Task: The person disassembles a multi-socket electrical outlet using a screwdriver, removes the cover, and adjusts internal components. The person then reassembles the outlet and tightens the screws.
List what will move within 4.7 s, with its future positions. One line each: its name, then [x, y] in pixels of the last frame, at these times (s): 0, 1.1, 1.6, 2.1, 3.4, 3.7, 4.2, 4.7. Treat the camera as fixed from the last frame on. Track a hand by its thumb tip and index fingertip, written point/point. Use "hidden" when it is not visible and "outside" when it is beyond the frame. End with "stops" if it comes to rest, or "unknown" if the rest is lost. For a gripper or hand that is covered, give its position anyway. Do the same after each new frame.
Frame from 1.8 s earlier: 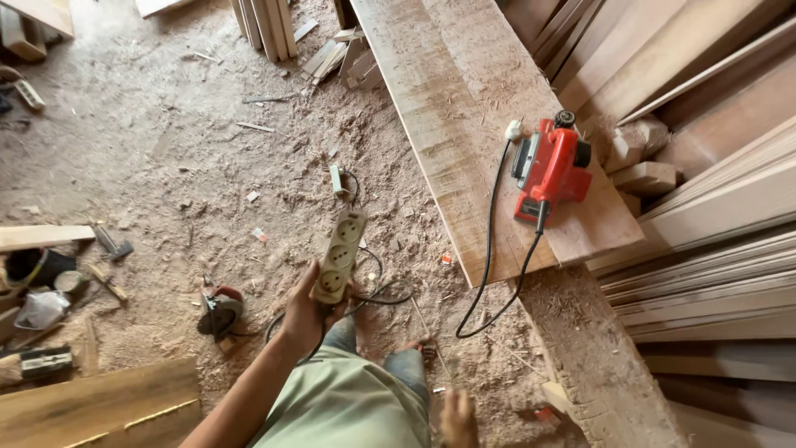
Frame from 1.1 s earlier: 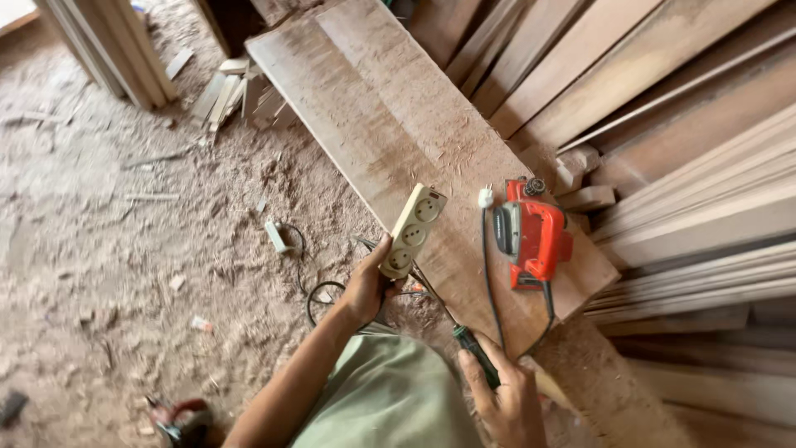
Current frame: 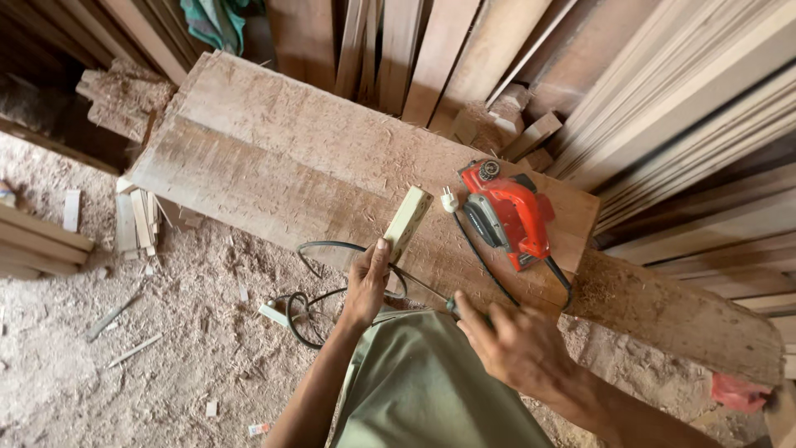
cream power strip base with black cord: [403, 224] [402, 226] [404, 225] [403, 226] [396, 231] [395, 234] [400, 235] [406, 242]
cream three-socket cover: [412, 225] [409, 229] [410, 227] [408, 228] [400, 234] [399, 239] [406, 239] [412, 246]
green-handled screwdriver: [451, 305] [450, 278] [454, 284] [455, 282] [464, 277] [460, 275] [455, 270] [459, 268]
left hand: [380, 243]/[399, 247] [383, 233]/[400, 259] [384, 233]/[403, 257] [385, 234]/[399, 258] [373, 236]/[392, 259] [371, 239]/[389, 265] [381, 244]/[397, 269] [386, 250]/[401, 263]
right hand: [465, 332]/[460, 300] [454, 283]/[482, 274] [445, 291]/[480, 265] [446, 282]/[481, 282] [471, 296]/[485, 275] [461, 291]/[478, 271] [461, 282]/[466, 263] [468, 281]/[452, 258]

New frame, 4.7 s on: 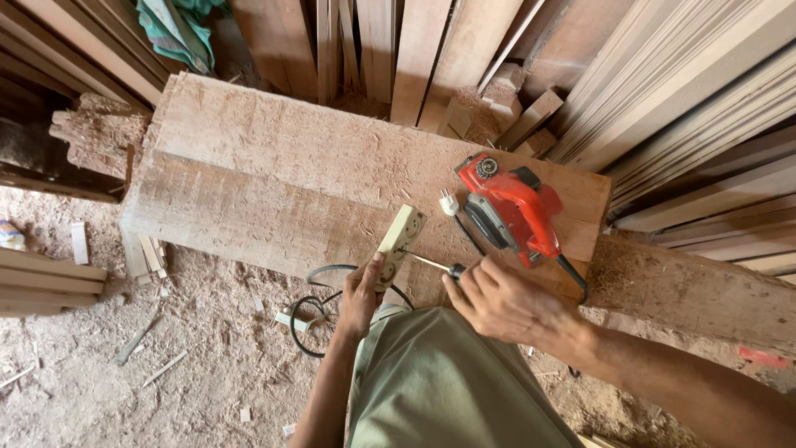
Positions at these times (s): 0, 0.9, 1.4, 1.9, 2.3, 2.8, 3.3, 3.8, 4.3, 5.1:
green-handled screwdriver: [454, 270] [455, 267] [463, 265] [460, 264] [451, 261] [458, 266] [460, 267] [479, 256] [463, 273] [461, 272]
left hand: [375, 258]/[391, 265] [377, 257]/[398, 270] [379, 258]/[395, 278] stops
right hand: [465, 282]/[446, 261] [457, 279]/[481, 248] [462, 273]/[494, 256] [459, 274]/[490, 238] [462, 270]/[498, 263] [460, 271]/[487, 246] [470, 278]/[491, 266] [486, 274]/[505, 256] [467, 289]/[487, 273] [464, 290]/[481, 270]

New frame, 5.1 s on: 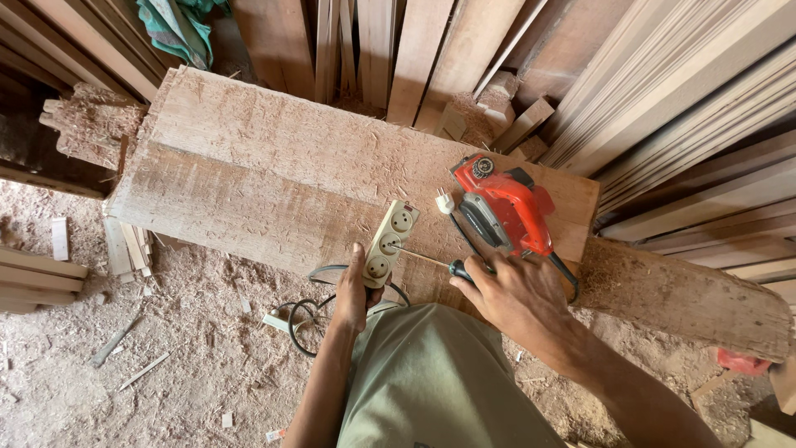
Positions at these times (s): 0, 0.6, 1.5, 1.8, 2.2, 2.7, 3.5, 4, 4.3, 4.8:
green-handled screwdriver: [455, 266] [451, 276] [472, 258] [470, 257] [473, 252] [454, 238] [448, 240] [447, 244] [445, 240] [460, 245]
left hand: [355, 249]/[385, 274] [383, 255]/[381, 267] [389, 261]/[388, 272] [391, 263]/[391, 267] stops
right hand: [458, 284]/[475, 265] [449, 286]/[473, 283] [474, 274]/[495, 268] [473, 273]/[492, 266] [475, 266]/[495, 253] [468, 244]/[480, 226] [459, 250]/[491, 235] [459, 255]/[484, 231] [480, 242]/[492, 238] [458, 260]/[486, 222]

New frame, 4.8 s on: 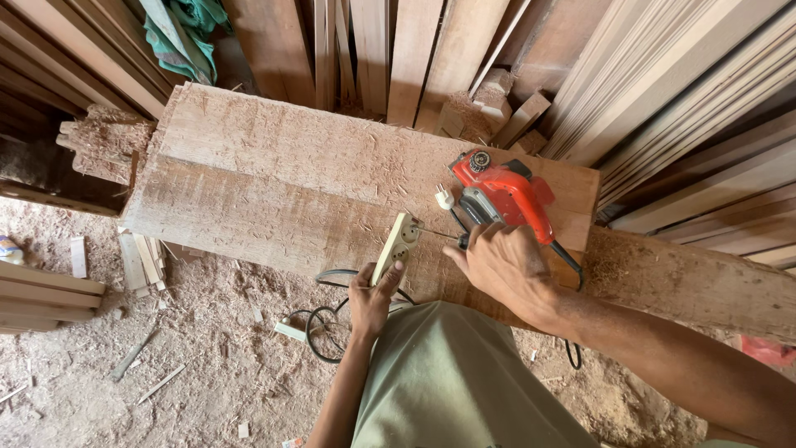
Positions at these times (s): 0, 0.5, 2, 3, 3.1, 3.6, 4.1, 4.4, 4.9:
cream power strip base with black cord: [392, 248] [395, 247] [413, 254] [375, 276] [369, 282] [372, 279] [384, 269] [393, 267] [399, 268]
cream three-socket cover: [400, 250] [404, 249] [424, 245] [426, 249] [431, 242] [433, 240] stops
green-handled screwdriver: [463, 240] [463, 239] [431, 256] [436, 234] [436, 231] [447, 238] [494, 312] [492, 328] [482, 346]
left hand: [399, 267]/[396, 270] [402, 267]/[400, 272] [415, 281]/[413, 260] [360, 283]/[387, 272] [352, 291]/[380, 283] [352, 290]/[378, 276] [362, 280]/[387, 265] [370, 277]/[398, 266] [378, 281]/[406, 270]
right hand: [461, 255]/[487, 217] [497, 235]/[488, 213] [411, 256]/[430, 249] [422, 244]/[441, 223] [422, 241]/[445, 215] [432, 242]/[447, 225] [498, 329]/[496, 298] [499, 344]/[503, 317] [491, 366]/[494, 333]

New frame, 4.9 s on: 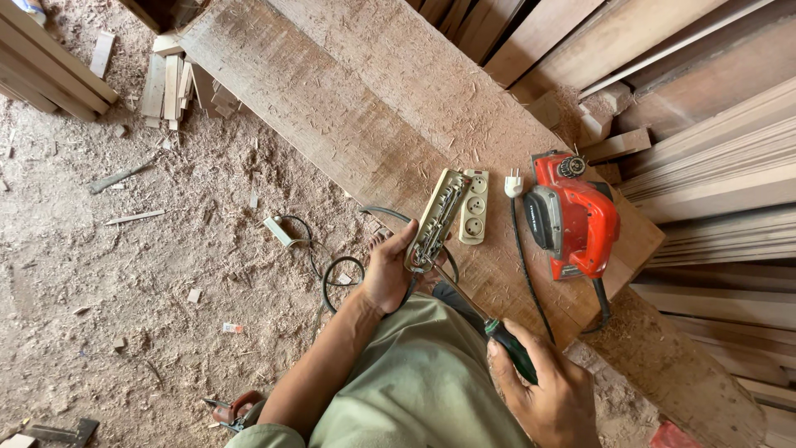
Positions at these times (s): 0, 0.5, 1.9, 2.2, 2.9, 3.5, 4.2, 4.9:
cream power strip base with black cord: [437, 220] [446, 222] [448, 228] [440, 225] [434, 225] [425, 218] [431, 219] [417, 216]
green-handled screwdriver: [493, 327] [494, 324] [509, 310] [498, 305] [491, 302] [499, 296] [492, 297] [480, 279]
left hand: [410, 223]/[441, 226] [418, 223]/[445, 235] [426, 231]/[440, 235] [419, 227]/[432, 257] [415, 222]/[437, 238] [402, 216]/[428, 231] [408, 223]/[426, 249] [393, 217]/[413, 246]
right hand: [494, 349]/[511, 321] [495, 345]/[507, 319] [525, 338]/[510, 307] [505, 325]/[533, 316] [489, 318]/[522, 320] [497, 313]/[518, 300] [502, 311]/[503, 285] [490, 307]/[526, 282]

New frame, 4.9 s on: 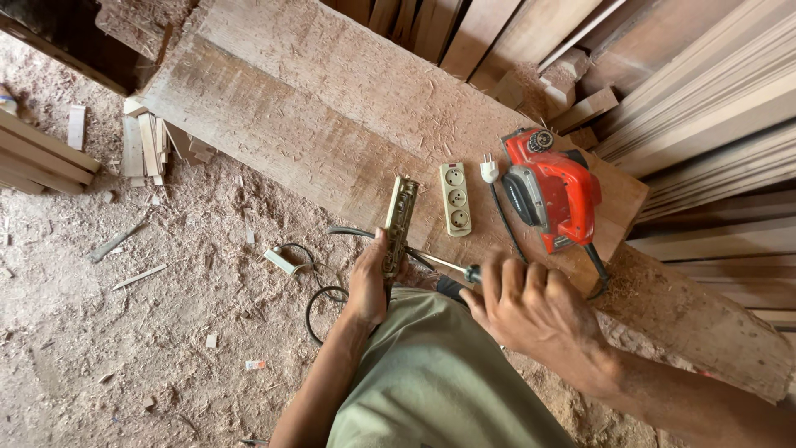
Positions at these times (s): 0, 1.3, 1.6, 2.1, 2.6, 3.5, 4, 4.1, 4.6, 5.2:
green-handled screwdriver: [471, 273] [468, 266] [467, 263] [469, 277] [479, 283] [489, 294] [470, 284] [473, 278] [467, 273] [471, 246]
left hand: [374, 232]/[401, 255] [369, 228]/[399, 240] [367, 228]/[397, 239] [368, 228]/[403, 232] [367, 233]/[402, 239] [371, 238]/[404, 247] [371, 234]/[406, 239] [369, 234]/[405, 239] [369, 228]/[404, 238] [375, 224]/[405, 220]
right hand: [486, 299]/[517, 266] [470, 278]/[514, 284] [465, 283]/[511, 281] [476, 292]/[490, 261] [484, 318]/[481, 284] [515, 322]/[478, 273] [501, 282]/[474, 277] [481, 299]/[447, 273] [496, 257]/[495, 281] [490, 258]/[511, 237]

